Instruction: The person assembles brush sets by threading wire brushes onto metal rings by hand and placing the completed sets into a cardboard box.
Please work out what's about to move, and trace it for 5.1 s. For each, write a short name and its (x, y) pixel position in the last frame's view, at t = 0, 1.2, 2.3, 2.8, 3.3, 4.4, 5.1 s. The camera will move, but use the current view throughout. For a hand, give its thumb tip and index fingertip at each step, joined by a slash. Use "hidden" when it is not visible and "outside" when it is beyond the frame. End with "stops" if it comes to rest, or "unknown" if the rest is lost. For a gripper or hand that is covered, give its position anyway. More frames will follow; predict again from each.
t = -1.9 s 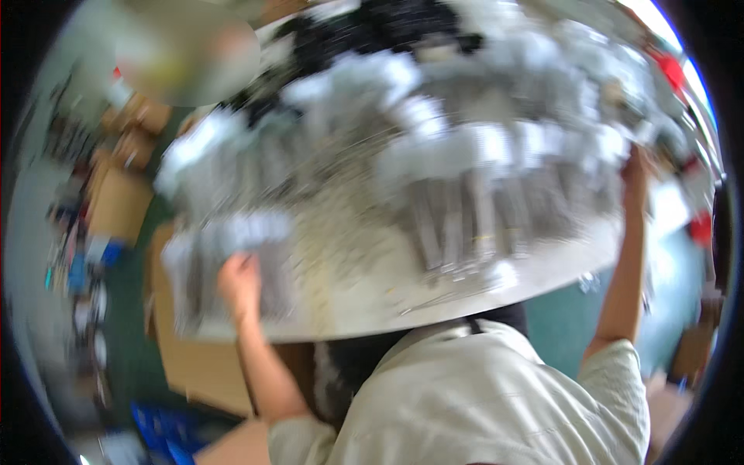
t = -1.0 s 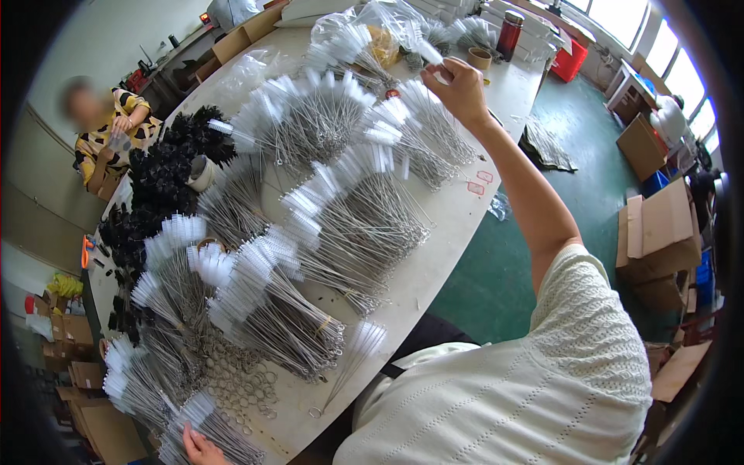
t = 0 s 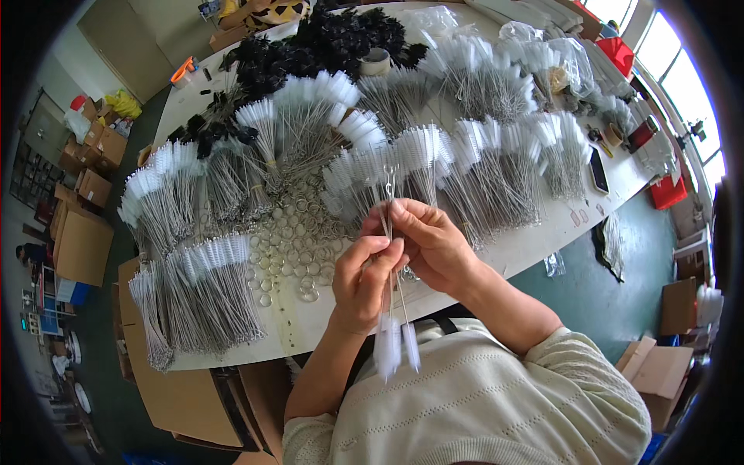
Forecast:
white wire brush set on a metal ring: hidden hidden (422, 290) (394, 296) (394, 299) (370, 286) (294, 305)
bunch of white wire brushes: (392, 285) (423, 317) (422, 293) (399, 288) (393, 295) (370, 286) (293, 307)
left hand: (397, 256)/(397, 249) (423, 329)/(419, 312) (352, 309)/(356, 295) (365, 303)/(358, 270) (357, 294)/(355, 263) (341, 273)/(339, 265) (250, 281)/(276, 267)
right hand: (399, 202)/(374, 214) (426, 313)/(423, 329) (390, 314)/(387, 308) (401, 287)/(392, 293) (386, 279)/(381, 283) (380, 275)/(372, 278) (304, 298)/(302, 286)

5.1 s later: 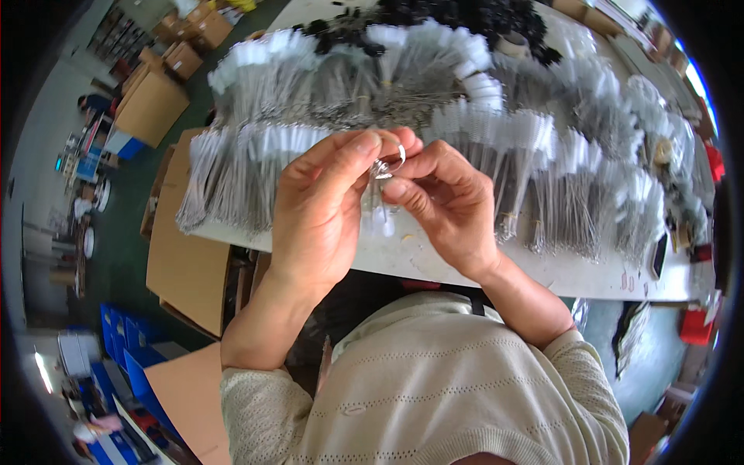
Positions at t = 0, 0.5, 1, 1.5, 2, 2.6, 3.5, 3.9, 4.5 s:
white wire brush set on a metal ring: (379, 192) (304, 326) (290, 353) hidden hidden hidden hidden hidden hidden
bunch of white wire brushes: (379, 192) (304, 326) (290, 353) hidden hidden hidden hidden hidden hidden
set of white wire brushes: hidden hidden hidden hidden hidden hidden (516, 15) (528, 72) (549, 47)
left hand: (355, 143)/(388, 142) (253, 283)/(258, 284) (320, 347)/(319, 348) (224, 259)/(223, 253) (298, 68)/(290, 66) (325, 64)/(322, 72) (333, 78)/(330, 79) (332, 110)/(328, 104) (367, 168)/(373, 190)
right hand: (390, 193)/(392, 181) (376, 261)/(377, 259) (385, 267)/(388, 270) (393, 267)/(394, 266) (527, 188)/(524, 185) (422, 51)/(430, 59) (511, 16)/(506, 15) (521, 80)/(526, 80) (534, 53)/(541, 57)

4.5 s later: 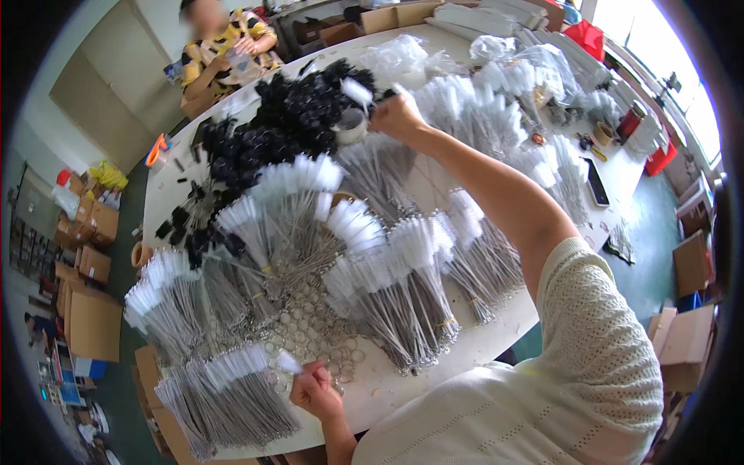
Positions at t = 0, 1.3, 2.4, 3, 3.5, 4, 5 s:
set of white wire brushes: (378, 107) (444, 138) (520, 310) (502, 333) (412, 410) (434, 390) (387, 432)
metal ring: hidden hidden (332, 393) (345, 404) (359, 415) (372, 430) (367, 431)
left hand: (303, 372)/(320, 381) (338, 342)/(338, 327) (422, 392)/(415, 379) (347, 386)/(341, 383) (344, 415)/(349, 405) (368, 430)/(363, 420) (359, 434)/(350, 422)
right hand: (367, 128)/(377, 123) (452, 126)/(425, 145) (474, 356)/(474, 350) (457, 367)/(457, 363) (384, 434)/(376, 431) (398, 433)/(391, 433) (383, 437)/(378, 432)

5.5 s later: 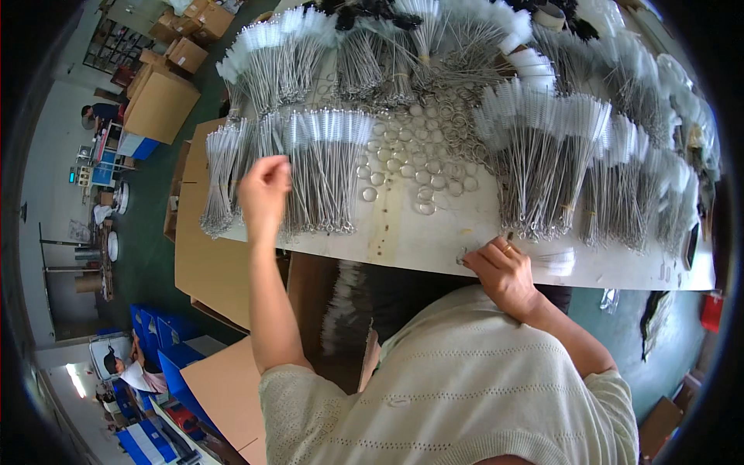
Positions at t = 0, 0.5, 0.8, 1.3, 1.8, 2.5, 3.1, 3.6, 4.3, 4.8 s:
metal ring: (463, 258) (446, 244) stops
bunch of white wire brushes: hidden hidden hidden (664, 163) (626, 164) (682, 207) (704, 203) (591, 156) (596, 179) (560, 260)
left hand: (286, 167)/(284, 162) (250, 177)/(248, 186) (246, 162)/(247, 159) (291, 167)/(287, 173) (260, 128)/(261, 131) (314, 134)/(318, 142) (364, 133)/(366, 151) (559, 190)/(570, 164) (557, 207)/(573, 158) (551, 274)/(552, 253)
right hand: (475, 265)/(471, 258) (533, 166)/(537, 165) (550, 138)/(552, 138) (664, 156)/(654, 146) (617, 169)/(618, 164) (676, 203)/(677, 206) (698, 194)/(698, 198) (599, 163)/(581, 150) (604, 168)/(590, 165) (560, 258)/(547, 275)

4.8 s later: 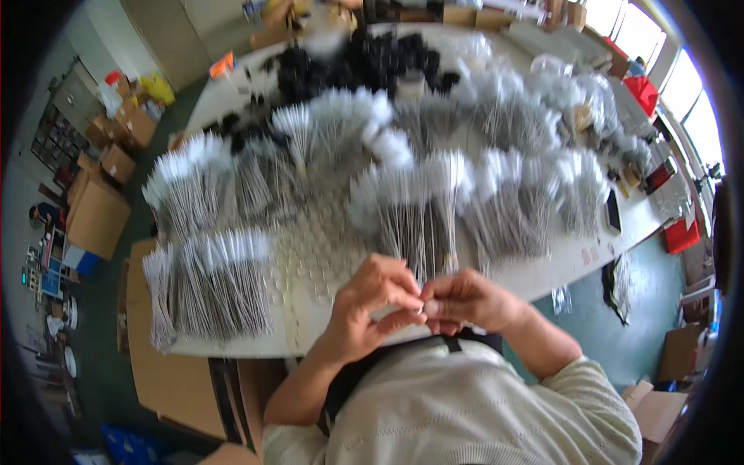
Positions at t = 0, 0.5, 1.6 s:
bunch of white wire brushes: (428, 309) (557, 281) (555, 282)
left hand: (423, 324)/(415, 308) (289, 426)/(330, 419) outside
right hand: (426, 308)/(424, 324) (516, 290)/(512, 291) (510, 287)/(510, 288)

